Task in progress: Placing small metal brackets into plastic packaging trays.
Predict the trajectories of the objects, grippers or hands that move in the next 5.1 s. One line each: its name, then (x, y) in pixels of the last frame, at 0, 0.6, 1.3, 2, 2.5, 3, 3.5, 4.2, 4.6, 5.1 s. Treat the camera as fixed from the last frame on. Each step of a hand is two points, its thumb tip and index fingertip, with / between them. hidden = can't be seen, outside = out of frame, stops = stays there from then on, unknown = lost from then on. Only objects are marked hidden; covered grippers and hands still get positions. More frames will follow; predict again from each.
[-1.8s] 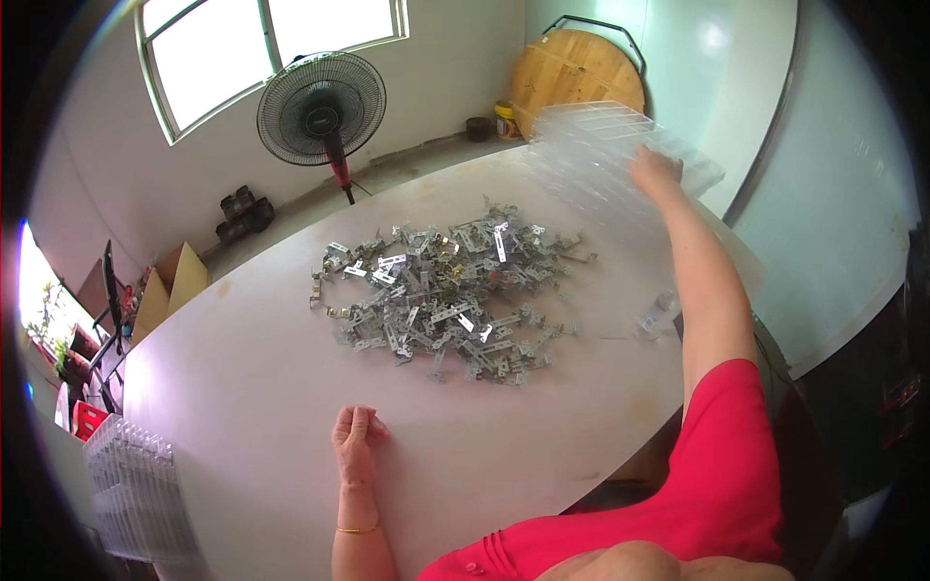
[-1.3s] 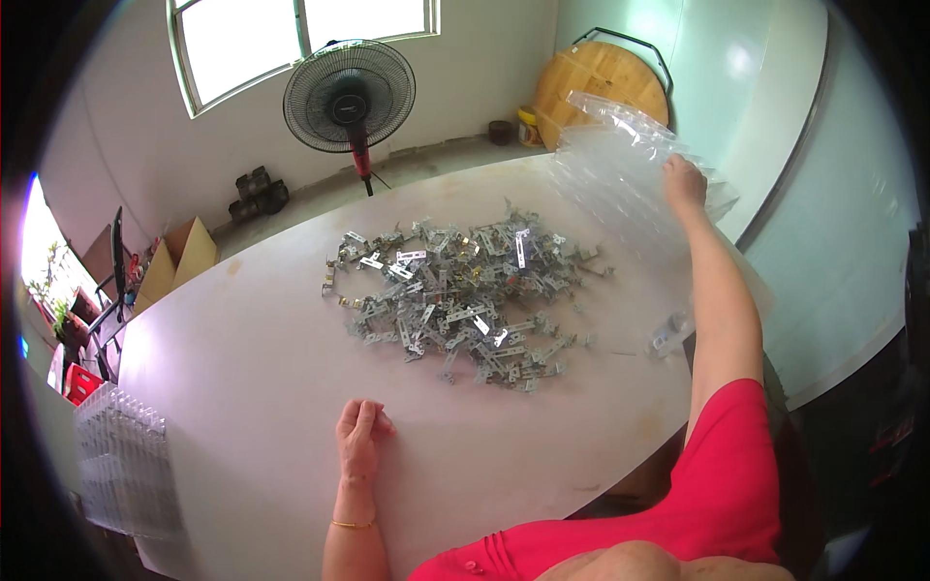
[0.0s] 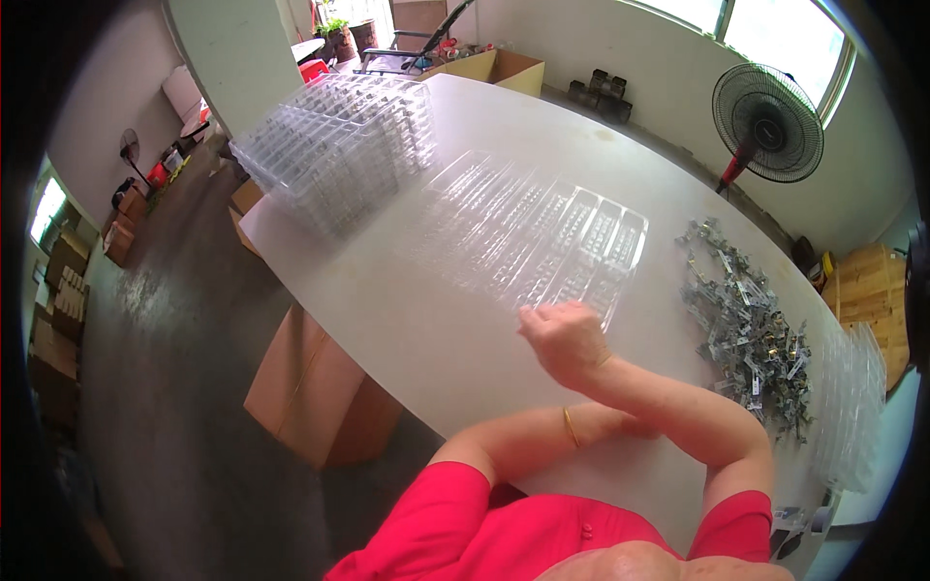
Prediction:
clear plastic packaging tray: (520, 244) (489, 259) (483, 258) (485, 263) (488, 262) (529, 251) stops
thin metal pin tool: hidden hidden hidden hidden hidden hidden (677, 389) (646, 396) (639, 404) (634, 408)
pile of small metal brackets: (748, 334) (748, 334) (748, 334) (748, 334) (748, 334) (748, 334) (748, 334) (748, 334) (748, 334) (734, 358)
left hand: (674, 405)/(687, 397) (667, 403)/(671, 400) (675, 418)/(667, 420) (668, 426)/(664, 420) (668, 429)/(663, 419) (661, 404)/(656, 398) (676, 380)/(676, 382) (710, 251)/(704, 240) (721, 235)/(710, 218) (703, 256)/(694, 228)
right hand: (525, 328)/(531, 319) (481, 359)/(484, 358) (481, 372)/(476, 346) (487, 369)/(470, 348) (488, 367)/(470, 346) (533, 372)/(533, 340) (670, 386)/(670, 372) (648, 404)/(644, 402) (641, 411)/(638, 409) (638, 415)/(633, 410)

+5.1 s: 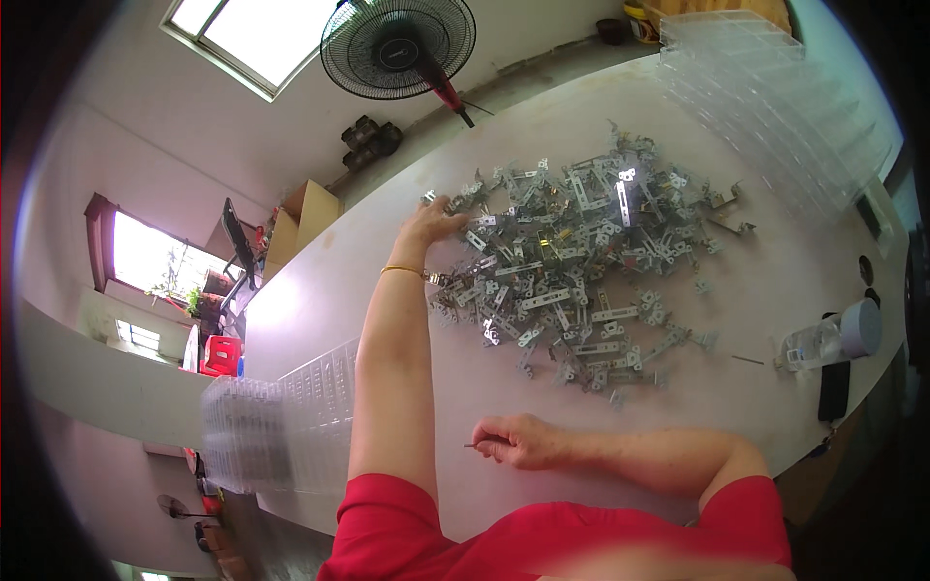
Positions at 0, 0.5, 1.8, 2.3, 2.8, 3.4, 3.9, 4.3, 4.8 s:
thin metal pin tool: (472, 446) (472, 441) (464, 445) (466, 446) (470, 447) (473, 448) (479, 453) (485, 477) (490, 488)
pile of small metal brackets: (574, 261) (575, 258) (584, 261) (578, 257) (577, 267) (566, 274) (563, 278) (557, 272) (557, 272)
left hand: (465, 217)/(444, 202) (465, 227)/(454, 226) (526, 238)/(512, 199) (505, 257)/(492, 241) (486, 298)/(470, 283) (474, 359)/(460, 343) (473, 373)/(461, 352) (460, 384)/(447, 365) (453, 416)/(443, 402)
right hand: (480, 448)/(478, 446) (482, 445)/(480, 440) (476, 448)/(474, 442) (479, 447)/(475, 442) (480, 449)/(479, 445) (486, 451)/(482, 447) (491, 457)/(488, 452) (497, 475)/(496, 470) (506, 486)/(501, 484)

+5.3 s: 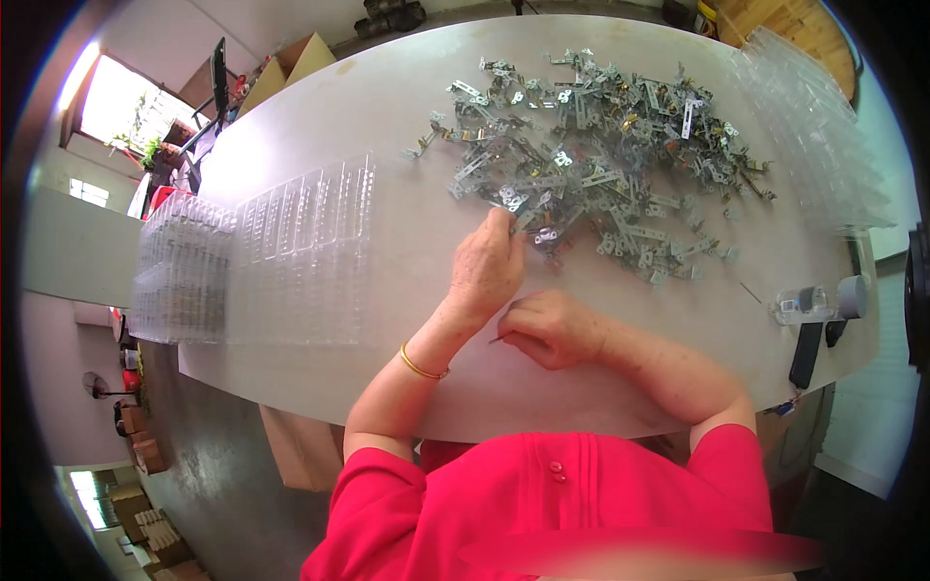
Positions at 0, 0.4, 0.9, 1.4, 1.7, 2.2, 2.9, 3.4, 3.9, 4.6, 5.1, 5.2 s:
thin metal pin tool: (497, 338) (506, 313) (551, 251) (548, 248) (546, 250) (539, 249) (549, 258) (547, 252) (544, 245) (537, 252) hidden hidden
small slotted metal bracket: (517, 218) (504, 228) (518, 241) (513, 271) (514, 276) (512, 270) (536, 264) (531, 256) (510, 265) (513, 272) (522, 269) (524, 266)
small slotted metal bracket: hidden (528, 223) (538, 249) (526, 267) (527, 268) (525, 266) (544, 263) (530, 279) (524, 263) (523, 268) (528, 278) (530, 276)
left hand: (525, 238)/(509, 226) (500, 245)/(493, 232) (508, 252)/(508, 237) (501, 248)/(510, 247) (504, 249)/(514, 250) (512, 250)/(518, 247) (539, 273)/(533, 257) (530, 259)/(531, 249) (497, 237)/(513, 244) (502, 251)/(511, 254) (515, 270)/(520, 266) (516, 269)/(519, 264)
right hand: (511, 340)/(512, 337) (518, 325)/(514, 317) (561, 257)/(561, 251) (558, 261)/(557, 252) (554, 262)/(554, 257) (550, 264)/(551, 255) (555, 265)/(557, 259) (577, 251)/(573, 252) (554, 255)/(555, 252) (549, 264)/(549, 259) (548, 265)/(532, 254) (550, 265)/(534, 257)

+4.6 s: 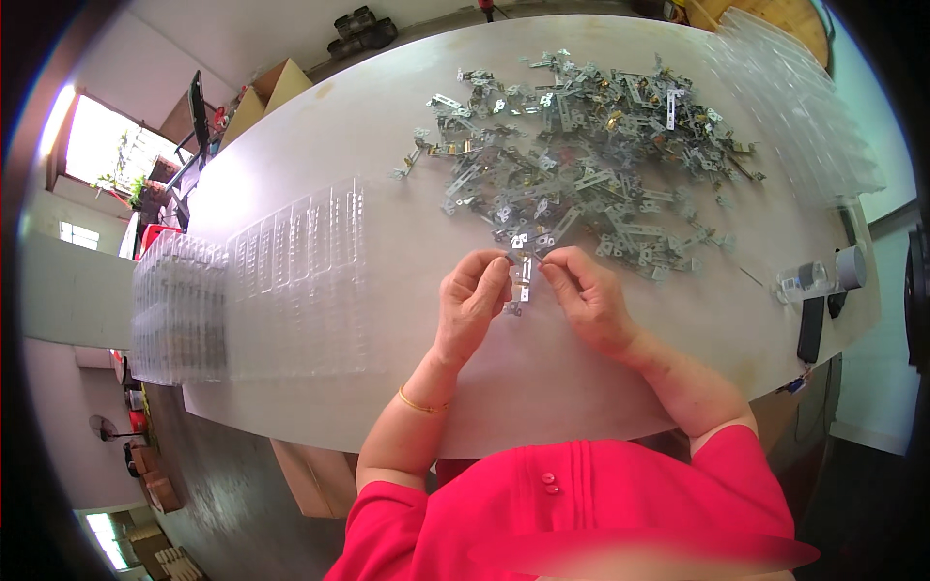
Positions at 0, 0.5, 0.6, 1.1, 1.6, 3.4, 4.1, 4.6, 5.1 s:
left hand: (501, 263)/(511, 264) (516, 280)/(521, 276) (517, 280)/(520, 274) (522, 280)/(521, 274) (490, 255)/(527, 266) (518, 276)/(510, 279) (500, 264)/(508, 283) (499, 263)/(512, 286) (521, 276)/(518, 284)

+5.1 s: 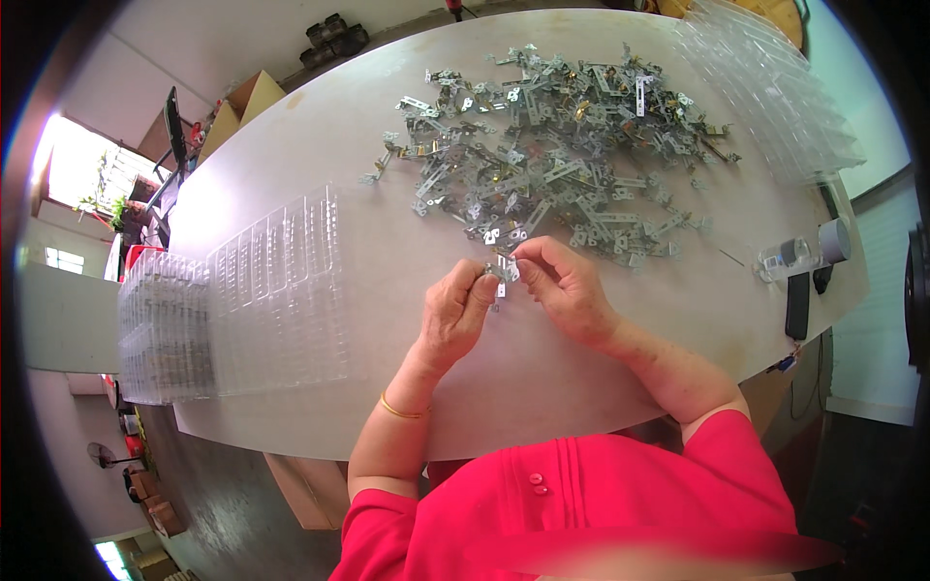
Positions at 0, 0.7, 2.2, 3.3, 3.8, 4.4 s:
thin metal pin tool: (511, 257) hidden (513, 248) (508, 263) (511, 261) (504, 286)
small slotted metal bracket: (496, 272) (510, 281) (484, 240) (488, 275) (435, 257) (311, 285)
left hand: (492, 275)/(490, 283) (528, 296)/(514, 291) (489, 266)/(489, 246) (498, 279)/(488, 256) (428, 276)/(426, 281) (322, 296)/(318, 300)
right hand: (519, 269)/(517, 261) (528, 271)/(525, 266) (530, 259)/(525, 249) (521, 271)/(518, 262) (523, 270)/(523, 259) (516, 292)/(511, 288)

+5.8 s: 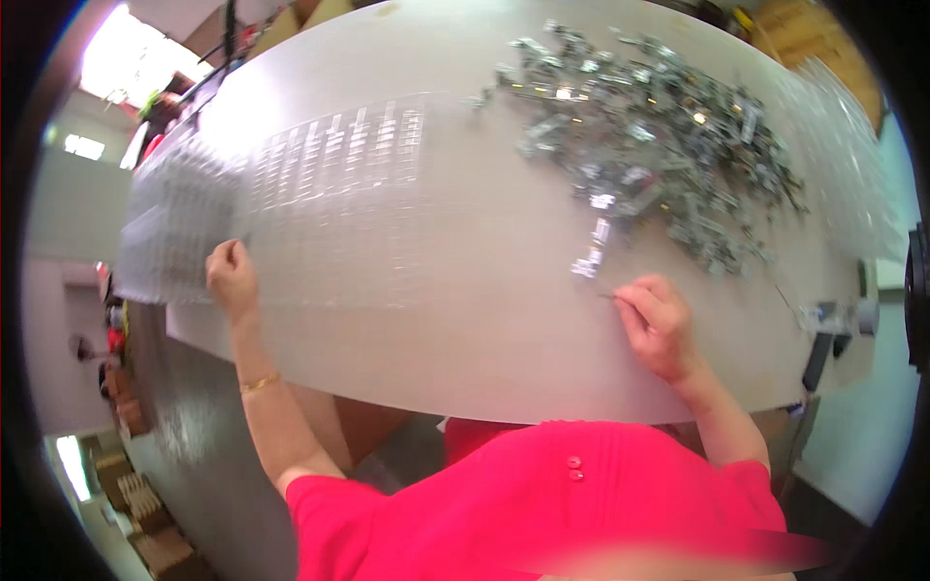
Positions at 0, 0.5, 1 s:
thin metal pin tool: (609, 296) (617, 271) (610, 266)
small slotted metal bracket: (244, 244) (264, 257) (264, 257)
left hand: (235, 243)/(234, 242) (501, 256)/(506, 249) (553, 303)/(559, 301)
right hand: (624, 304)/(626, 297) (630, 282)/(636, 269) (753, 365)/(759, 363)

